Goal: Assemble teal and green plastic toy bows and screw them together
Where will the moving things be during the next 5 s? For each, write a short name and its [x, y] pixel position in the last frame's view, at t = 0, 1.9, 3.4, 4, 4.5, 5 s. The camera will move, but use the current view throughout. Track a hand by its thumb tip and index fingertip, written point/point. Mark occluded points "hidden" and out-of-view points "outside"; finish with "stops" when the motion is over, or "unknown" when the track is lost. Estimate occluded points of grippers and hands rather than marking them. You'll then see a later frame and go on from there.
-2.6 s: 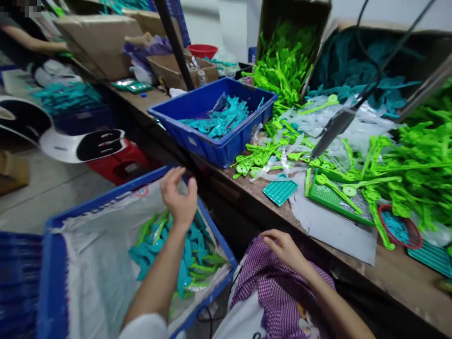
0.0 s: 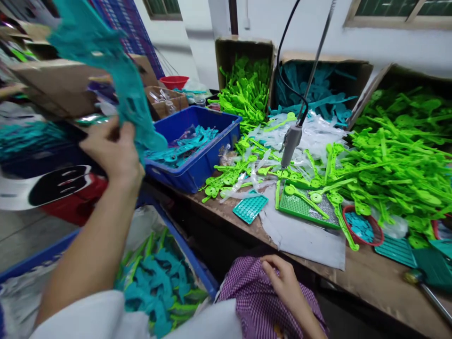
teal plastic bow half: [120, 73] hidden [320, 189] stops
right hand: [263, 261]/[257, 262] [336, 227]/[330, 220] outside outside outside outside

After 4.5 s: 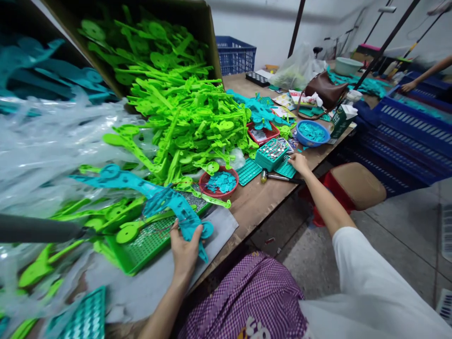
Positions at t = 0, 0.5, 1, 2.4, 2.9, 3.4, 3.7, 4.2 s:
teal plastic bow half: [160, 198] [161, 202] [160, 198] [165, 200] [168, 201] [165, 199] [169, 201] [164, 201]
left hand: [202, 225]/[182, 219] [201, 226]/[181, 220] [201, 226]/[181, 219] [203, 235]/[185, 221] stops
right hand: [289, 161]/[289, 161] [290, 161]/[290, 161] [289, 163]/[289, 164] [189, 223]/[188, 223] [220, 220]/[218, 218] [215, 222]/[216, 224] [189, 221]/[190, 222] [240, 201]/[235, 192]

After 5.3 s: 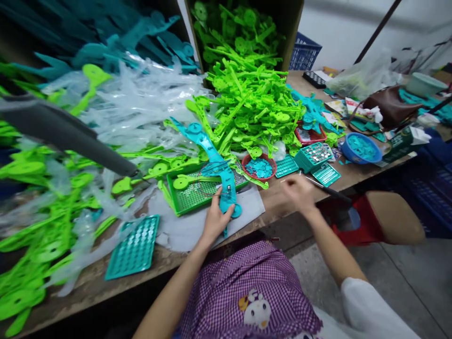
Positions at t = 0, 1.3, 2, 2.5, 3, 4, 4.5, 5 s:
teal plastic bow half: [215, 164] [217, 164] [215, 165] [215, 158] [236, 188] [232, 216] stops
thin wire with LED lights: [213, 169] [213, 169] [213, 169] hidden hidden [239, 238] [229, 202] [239, 233]
right hand: [290, 179]/[289, 180] [229, 189]/[227, 191] [230, 205]/[226, 191] [228, 202]/[228, 198] [271, 224]/[266, 217] [253, 199]/[253, 201] [236, 197]/[235, 199] [246, 226]/[246, 230]

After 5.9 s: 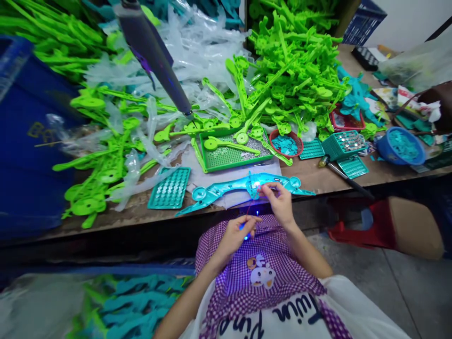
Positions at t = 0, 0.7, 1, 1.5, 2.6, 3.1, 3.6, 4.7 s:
thin wire with LED lights: [251, 218] [235, 216] [235, 209] [225, 208] [259, 197] [265, 195] stops
left hand: [258, 220]/[260, 222] [237, 212]/[235, 211] [226, 216]/[227, 214] [223, 221]/[225, 217] [262, 201]/[267, 191] [271, 198]/[271, 192] [270, 188]/[265, 189] [272, 191]/[265, 194]
right hand: [261, 187]/[261, 190] [264, 214]/[259, 202] [279, 204]/[273, 201] [276, 212]/[275, 210] [265, 201]/[260, 201] [267, 197]/[266, 196] [269, 193]/[266, 192] [269, 200]/[270, 192]

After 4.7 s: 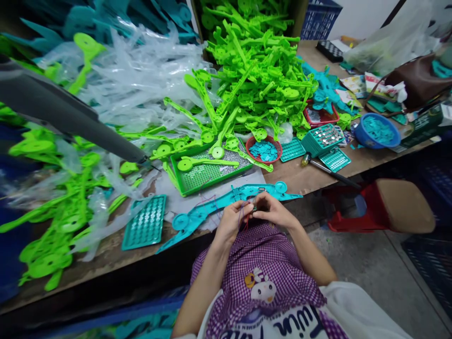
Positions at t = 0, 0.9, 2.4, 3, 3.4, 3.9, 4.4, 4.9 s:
teal plastic bow half: [237, 196] [237, 196] [237, 196] [238, 198] [238, 201] [237, 201] [232, 204] [238, 199]
thin wire with LED lights: [249, 209] [222, 193] [234, 182] [233, 193] [233, 195] [229, 194] [212, 205] [212, 205]
left hand: [256, 205]/[250, 208] [190, 202]/[192, 199] [237, 183]/[239, 182] [232, 203]/[232, 196] [232, 203]/[233, 197] [231, 203]/[232, 195] [160, 220]/[150, 204] [153, 206]/[155, 208]
right hand: [254, 215]/[255, 205] [260, 184]/[264, 182] [243, 185]/[241, 185] [244, 187]/[242, 189] [243, 189]/[242, 191] [233, 198]/[227, 188] [225, 204]/[217, 204] [209, 224]/[204, 225]

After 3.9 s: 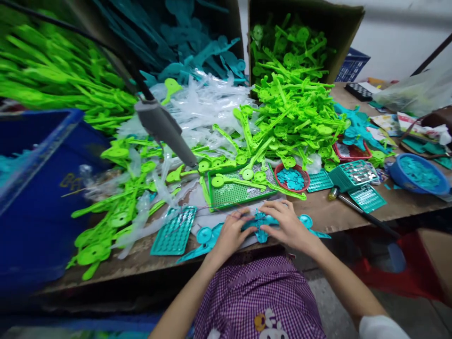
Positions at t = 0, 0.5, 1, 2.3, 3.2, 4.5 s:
thin wire with LED lights: [254, 217] [240, 226] [240, 226] [240, 226] hidden hidden
left hand: [255, 225]/[256, 217] [194, 232]/[187, 215] [187, 215]/[187, 218] [194, 215]/[193, 216] [267, 242]/[269, 243] [252, 237]/[247, 231]
right hand: [260, 221]/[254, 210] [254, 228]/[247, 226] [236, 246]/[230, 246] [350, 208]/[348, 204] [275, 242]/[271, 242] [270, 223]/[270, 224]

